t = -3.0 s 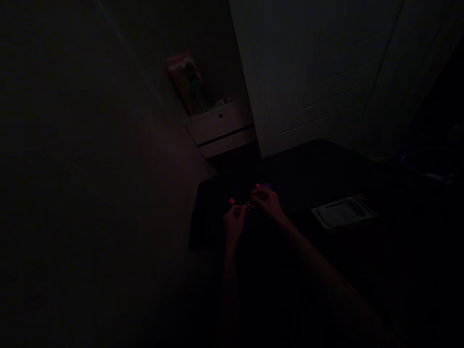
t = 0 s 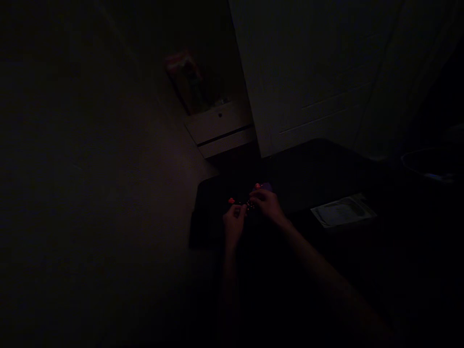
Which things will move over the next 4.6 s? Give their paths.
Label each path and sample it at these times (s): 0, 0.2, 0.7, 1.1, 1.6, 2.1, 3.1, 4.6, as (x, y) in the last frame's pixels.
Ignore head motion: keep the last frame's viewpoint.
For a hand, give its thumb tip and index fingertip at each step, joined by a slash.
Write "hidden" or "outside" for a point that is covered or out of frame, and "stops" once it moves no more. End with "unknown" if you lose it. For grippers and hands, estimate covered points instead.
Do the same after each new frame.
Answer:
right hand: (251, 198)/(249, 196) (251, 199)/(248, 198) (248, 200)/(246, 199) (244, 207)/(243, 209) (245, 207)/(245, 208) (246, 206)/(247, 208) (258, 189)/(257, 194) (252, 193)/(253, 197)

